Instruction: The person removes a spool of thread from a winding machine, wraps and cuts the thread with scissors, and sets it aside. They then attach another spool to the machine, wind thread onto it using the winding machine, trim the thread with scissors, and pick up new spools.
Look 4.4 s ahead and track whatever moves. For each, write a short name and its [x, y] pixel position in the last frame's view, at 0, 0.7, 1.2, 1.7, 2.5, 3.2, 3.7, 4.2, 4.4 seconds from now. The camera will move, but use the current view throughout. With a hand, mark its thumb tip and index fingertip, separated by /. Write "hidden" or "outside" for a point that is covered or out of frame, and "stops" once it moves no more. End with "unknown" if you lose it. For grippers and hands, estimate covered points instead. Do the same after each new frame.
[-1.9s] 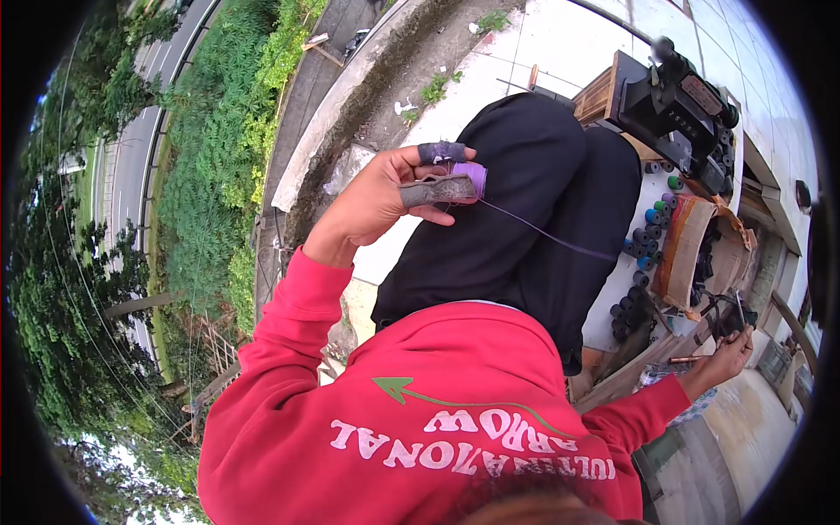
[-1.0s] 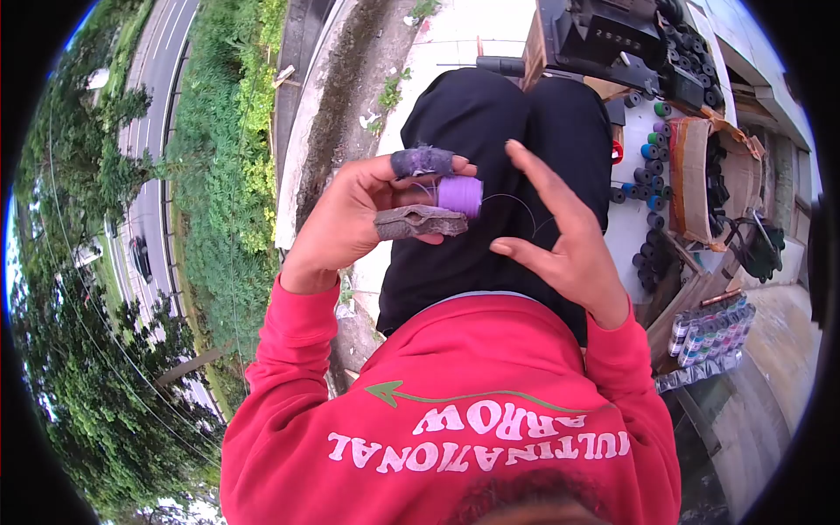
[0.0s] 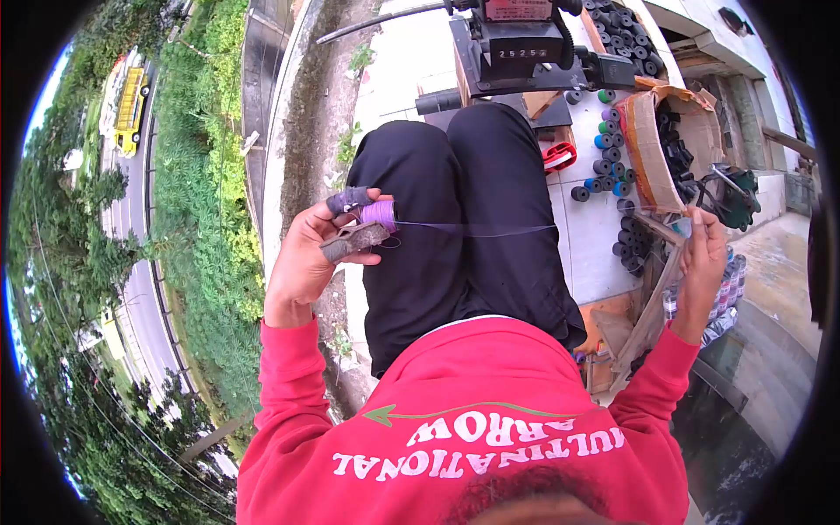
purple thread spool: [378, 217] [408, 241] [364, 232] [391, 245] [462, 239] [462, 239] [480, 262] [474, 240] [423, 210]
left hand: [368, 231]/[372, 190] [390, 259]/[396, 198] [352, 260]/[357, 201] [375, 268]/[382, 213] [399, 261]/[410, 226] [282, 205]/[286, 165] [448, 254]/[474, 233] [475, 262]/[489, 211] [429, 236]/[432, 178]
right hand: [699, 214]/[691, 207] [437, 259]/[429, 217] [643, 207]/[631, 201] [659, 217]/[656, 161] [539, 252]/[533, 256] [606, 309]/[598, 309] [633, 277]/[622, 282] [656, 268]/[643, 274] [650, 250]/[638, 260]

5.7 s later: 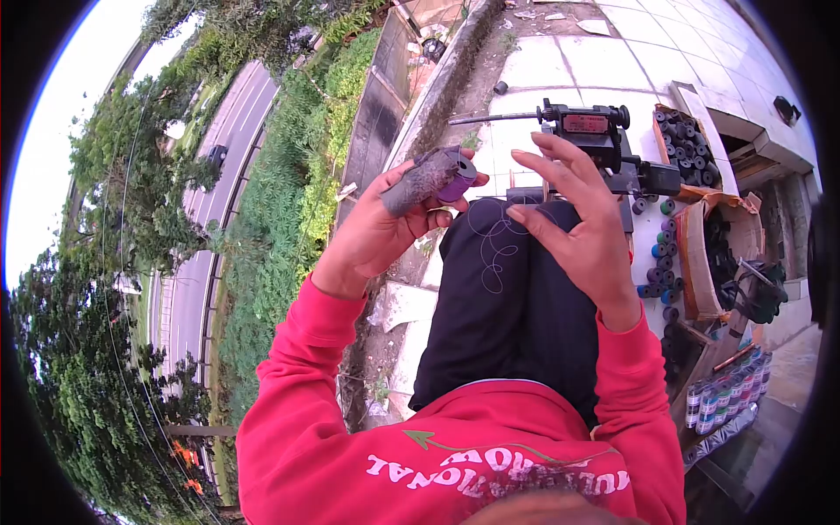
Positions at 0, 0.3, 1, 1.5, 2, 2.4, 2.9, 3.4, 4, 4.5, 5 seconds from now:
purple thread spool: [450, 182] [419, 164] [384, 181] [360, 176] [344, 173] [353, 184] [364, 193] [393, 220] [387, 204] [351, 165] [312, 122]
left hand: [425, 164]/[463, 153] [388, 154]/[428, 147] [355, 168]/[403, 168] [336, 169]/[375, 162] [325, 170]/[357, 160] [334, 179]/[362, 168] [338, 199]/[371, 174] [390, 231]/[403, 201] [393, 219]/[394, 185] [367, 177]/[346, 151] [332, 137]/[301, 115]
right hand: [528, 201]/[532, 153] [552, 205]/[543, 197] [664, 168]/[639, 125] [703, 203]/[685, 164] [740, 196]/[736, 163] [775, 187]/[769, 134] [780, 160]/[788, 147] unknown

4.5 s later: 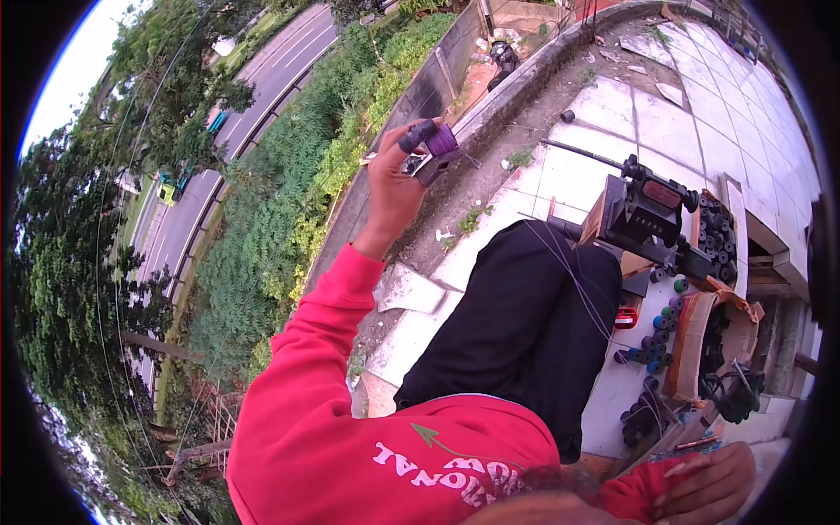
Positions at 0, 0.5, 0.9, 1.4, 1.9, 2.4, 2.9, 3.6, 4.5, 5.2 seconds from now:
purple thread spool: [441, 142] [423, 81] [457, 102] [514, 162] [530, 184] [492, 245] [498, 246] [502, 230] [497, 225] [497, 218]
left hand: [448, 160]/[440, 125] [436, 105]/[407, 69] [437, 118]/[450, 87] [483, 172]/[503, 129] [494, 184]/[532, 157] [474, 187]/[532, 184] [488, 198]/[531, 190] [487, 188]/[515, 180] [479, 185]/[506, 181] [469, 183]/[498, 178]
right hand: outside/[663, 518] [514, 385]/[503, 369] [642, 327]/[654, 304] [625, 275]/[605, 273] [568, 243]/[570, 223] [636, 230]/[625, 220] [717, 259]/[708, 234] [762, 293]/[757, 259] unknown

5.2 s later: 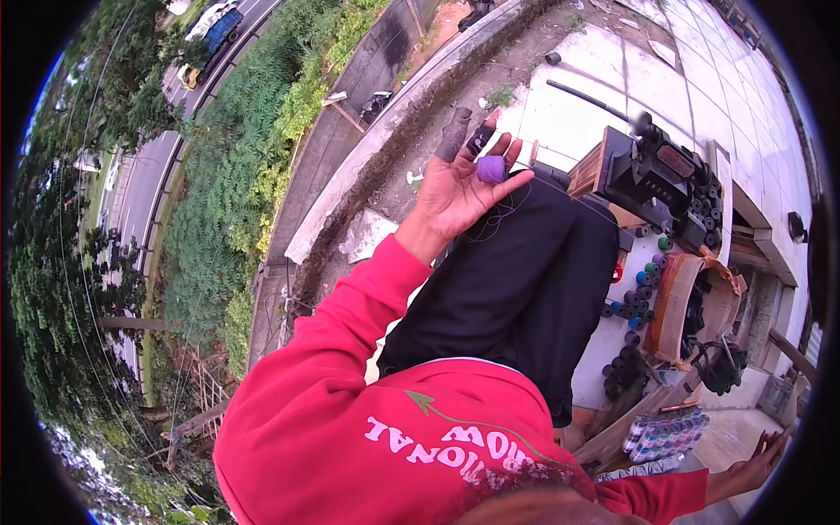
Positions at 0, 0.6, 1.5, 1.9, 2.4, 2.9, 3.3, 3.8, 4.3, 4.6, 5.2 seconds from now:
purple thread spool: [491, 168] [538, 183] [678, 204] [740, 228] [756, 235] [716, 232] [586, 236] [523, 229] [512, 224] [513, 228] [542, 202]
left hand: [457, 126]/[492, 121] [499, 127]/[556, 135] [574, 195]/[608, 216] [587, 212]/[601, 229] [536, 115]/[547, 139] [443, 116]/[458, 118] [429, 161]/[431, 164] [409, 191]/[409, 192] [404, 191]/[403, 192] [402, 191]/[401, 192] [402, 184]/[400, 185]

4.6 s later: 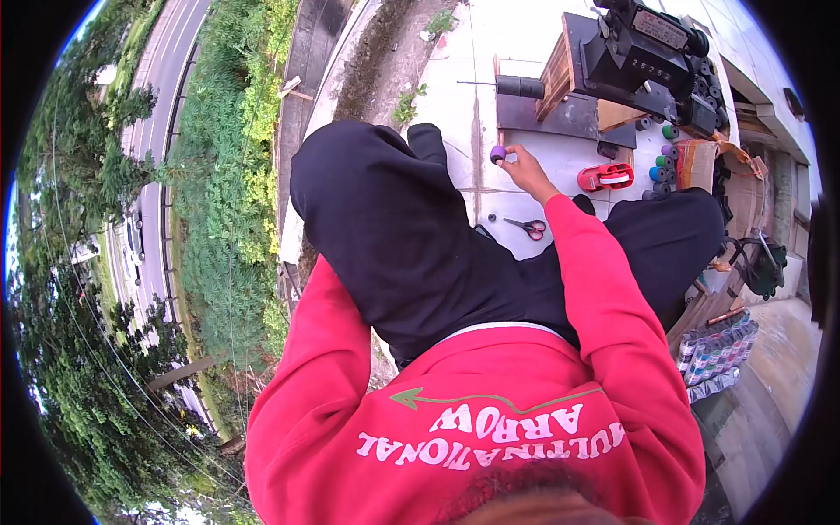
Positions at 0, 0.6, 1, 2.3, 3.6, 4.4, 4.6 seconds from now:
purple thread spool: [499, 155] [521, 118] [515, 142] [498, 147] [480, 132] [509, 159] [522, 162]
left hand: [367, 155]/[367, 157] [365, 148]/[365, 149] [364, 145]/[364, 145] [361, 143]/[361, 142] [480, 144]/[493, 133] [504, 180]/[514, 157] [521, 185]/[528, 167]
right hand: [497, 163]/[506, 153] [516, 123]/[524, 123] [512, 146]/[520, 144] [496, 155]/[501, 152] [538, 150]/[539, 156] [670, 196]/[671, 184] [701, 209]/[702, 200]

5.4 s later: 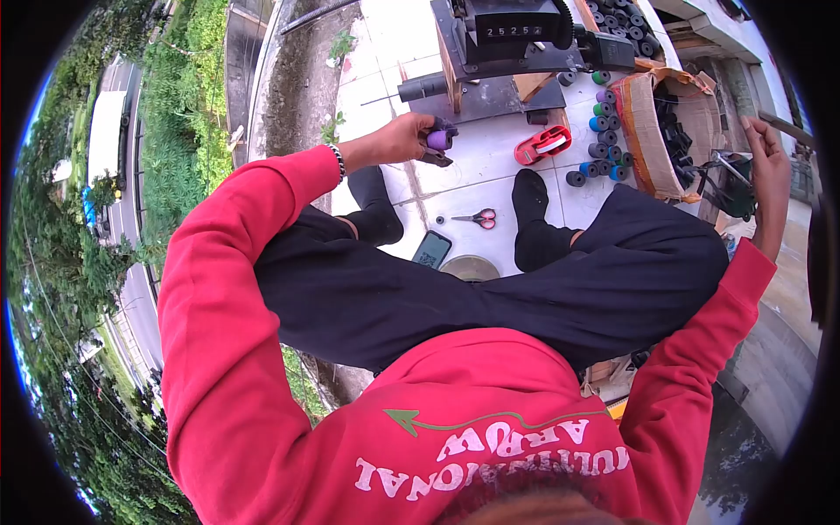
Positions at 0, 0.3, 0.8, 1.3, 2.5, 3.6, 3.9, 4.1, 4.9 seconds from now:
purple thread spool: [438, 139] [428, 140] [391, 130] [354, 114] [420, 150] [329, 94] [277, 81] [236, 86] [271, 170]
left hand: [443, 160]/[448, 142] [435, 162]/[439, 145] [382, 124]/[404, 128] [349, 115]/[370, 110] [435, 124]/[452, 150] [330, 77]/[337, 80] [271, 60]/[279, 65] [233, 63]/[238, 61] [197, 138]/[293, 120]
right hand: [745, 121]/[742, 121] [728, 130]/[731, 115] [403, 146]/[400, 121] [433, 136]/[428, 135] [539, 127]/[536, 133] [571, 142]/[577, 151] [596, 144]/[601, 151] [621, 134]/[617, 138] [299, 234]/[251, 134]

